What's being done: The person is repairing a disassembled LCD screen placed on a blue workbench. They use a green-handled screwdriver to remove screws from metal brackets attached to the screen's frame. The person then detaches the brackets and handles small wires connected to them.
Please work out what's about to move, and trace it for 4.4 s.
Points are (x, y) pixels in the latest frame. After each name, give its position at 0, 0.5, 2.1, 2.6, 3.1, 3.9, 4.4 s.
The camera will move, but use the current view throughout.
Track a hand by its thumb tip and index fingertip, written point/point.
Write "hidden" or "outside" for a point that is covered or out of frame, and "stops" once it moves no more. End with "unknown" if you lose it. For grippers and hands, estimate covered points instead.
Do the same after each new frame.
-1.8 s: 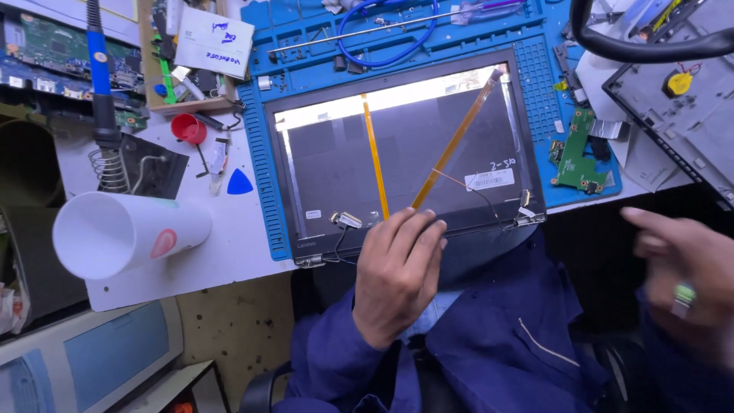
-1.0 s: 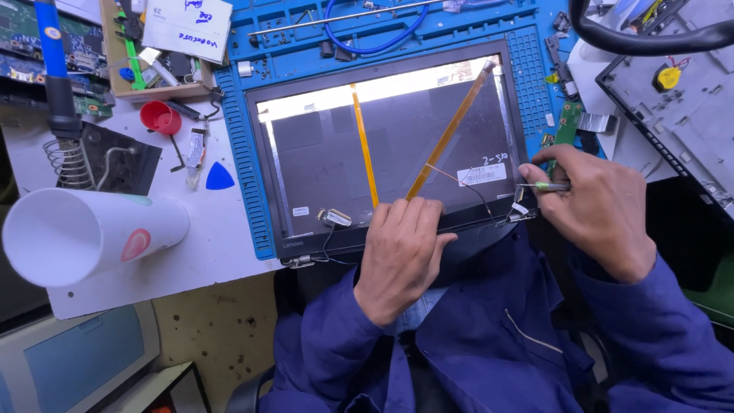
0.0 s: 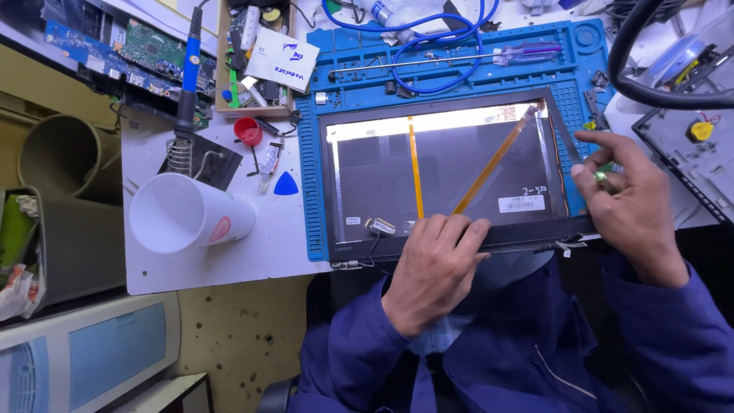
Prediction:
green-handled screwdriver: (601, 179) (658, 205) hidden hidden hidden (412, 115) (443, 114)
black plastic screen bezel: (487, 235) (511, 213) (477, 186) (460, 240) (442, 252) (449, 241) (450, 244)
left hand: (484, 253)/(484, 229) (510, 225)/(502, 194) (315, 135)/(316, 109) (316, 163)/(314, 132) (325, 168)/(292, 130) (330, 170)/(274, 131) (349, 175)/(326, 140)
right hand: (579, 171)/(577, 139) (613, 182)/(618, 135) (606, 188)/(597, 165) unknown

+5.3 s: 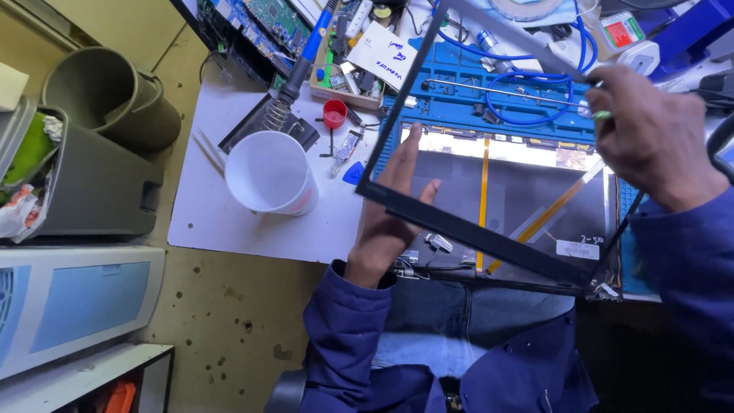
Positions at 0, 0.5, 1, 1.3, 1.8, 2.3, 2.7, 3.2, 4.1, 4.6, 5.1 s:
green-handled screwdriver: (601, 116) (583, 151) (564, 188) (535, 319) (562, 349) (564, 357) (559, 358) (553, 332) (401, 259) (398, 261) (411, 269)
black plastic screen bezel: (476, 237) (489, 189) (507, 127) stops
black display cable with metal connectors: (435, 254) (435, 254) (435, 254) (435, 254) (464, 271) (470, 292) (450, 276) (436, 248) stops
left hand: (437, 185)/(418, 127) (438, 179)/(427, 131) (424, 181)/(420, 143) (433, 198)/(428, 167) (446, 278)/(449, 268) (461, 284)/(469, 279) (466, 319)/(489, 307) (421, 276)/(404, 262) (406, 275)/(395, 253) (404, 274)/(393, 253) (406, 273)/(377, 267)

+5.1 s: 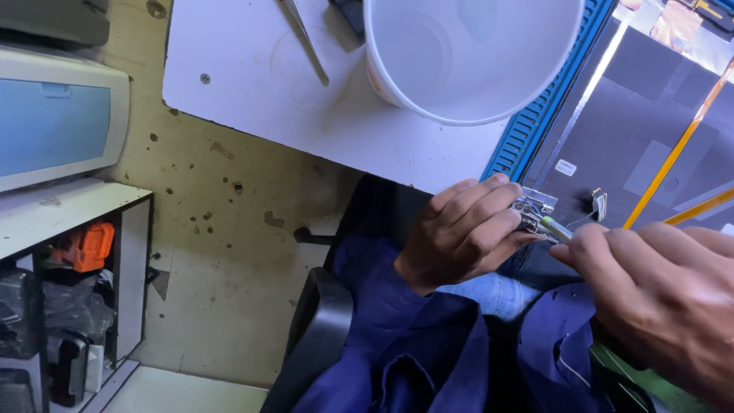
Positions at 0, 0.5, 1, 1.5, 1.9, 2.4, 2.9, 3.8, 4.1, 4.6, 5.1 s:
green-handled screwdriver: (556, 228) (560, 228) (578, 230) (592, 223) (574, 216) (622, 230) (653, 224) (604, 211) (597, 211) (615, 219) (625, 215)
left hand: (542, 231)/(515, 218) (543, 232)/(516, 220) (541, 230)/(523, 210) (524, 211)/(542, 202) (530, 205)/(544, 197) (519, 192)/(559, 192) (558, 193)/(581, 190) (554, 202)/(559, 195) (572, 213)/(602, 185) (586, 211)/(608, 188) (583, 210)/(607, 190)
right hand: (556, 251)/(606, 271) (593, 251)/(601, 255) (574, 245)/(612, 244) (590, 236)/(652, 262) (585, 238)/(597, 229) (604, 220)/(623, 211) (638, 223)/(713, 227) (600, 205)/(623, 201) (596, 226)/(611, 196) (622, 214)/(643, 223) (663, 219)/(624, 234)

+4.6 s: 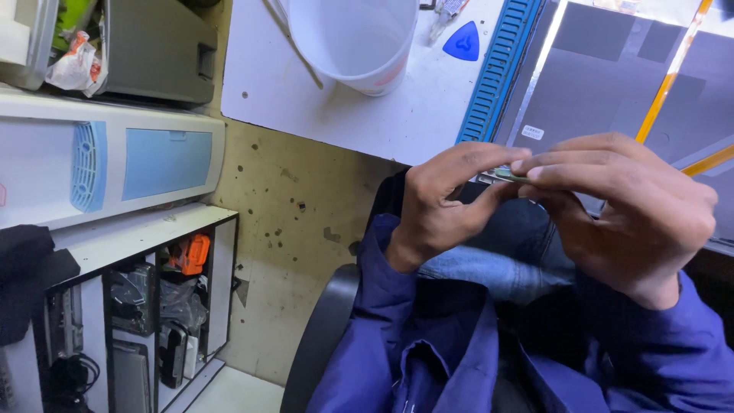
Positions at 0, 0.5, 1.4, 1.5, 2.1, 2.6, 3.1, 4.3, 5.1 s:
green-handled screwdriver: (513, 176) (513, 170) (518, 171) (520, 177) (536, 170) (624, 203) (726, 272) outside outside
left hand: (520, 180)/(522, 156) (513, 178)/(524, 157) (510, 181)/(518, 164) (513, 177)/(513, 166) (495, 168)/(497, 145) (534, 195)/(534, 199) outside outside outside
right hand: (520, 171)/(533, 175) (543, 169)/(517, 185) (528, 177)/(513, 142) (512, 193)/(512, 153) (540, 169)/(546, 157) (644, 210)/(687, 189) outside outside outside

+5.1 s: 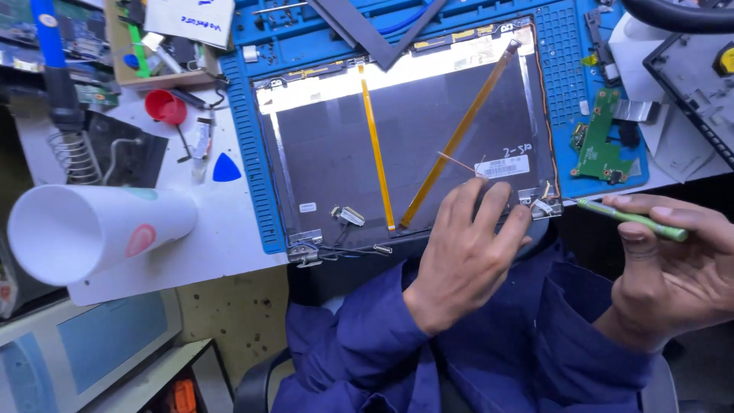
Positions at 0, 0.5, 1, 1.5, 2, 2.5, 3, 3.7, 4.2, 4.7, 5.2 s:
green-handled screwdriver: (628, 218) (621, 219) (599, 216) (585, 219) (574, 204) (584, 207) (588, 206) (600, 210) (644, 225) (623, 217) (603, 209)
left hand: (528, 226)/(516, 210) (542, 217)/(558, 197) (530, 202)/(522, 207) (525, 202)/(517, 208) (527, 204)/(520, 208) (534, 208)/(523, 207) (536, 208)/(525, 206) (558, 234)/(524, 208) (543, 206)/(543, 197) (549, 214)/(549, 213) (527, 209)/(538, 205)
right hand: (631, 212)/(665, 218) (635, 210)/(667, 219) (601, 210)/(636, 217) (580, 206)/(590, 213) (581, 217)/(634, 206) (607, 204)/(620, 201) (592, 208)/(627, 198) (602, 209)/(642, 200) (663, 227)/(718, 217) (640, 213)/(683, 211) (608, 204)/(654, 204)

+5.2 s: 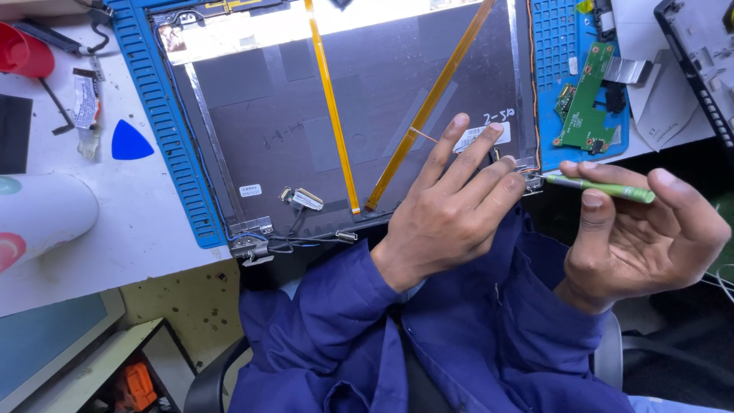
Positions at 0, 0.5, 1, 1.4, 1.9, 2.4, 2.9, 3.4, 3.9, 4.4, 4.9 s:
green-handled screwdriver: (596, 187) (591, 188) (511, 97) (501, 82) (640, 176) (601, 184) (600, 185) (593, 187) (587, 180) (593, 177) (584, 184)
left hand: (509, 185)/(520, 179) (507, 185)/(517, 181) (515, 185)/(521, 178) (502, 184)/(504, 188) (501, 184)/(505, 185) stops
right hand: (599, 180)/(653, 182) (611, 178)/(650, 185) (559, 141)/(572, 139) (508, 102)/(526, 108) (615, 168)/(708, 160) (576, 180)/(649, 167) (570, 172)/(651, 177) (590, 185)/(638, 172) (588, 187)/(637, 177) (601, 180)/(642, 174) (589, 181)/(630, 181)

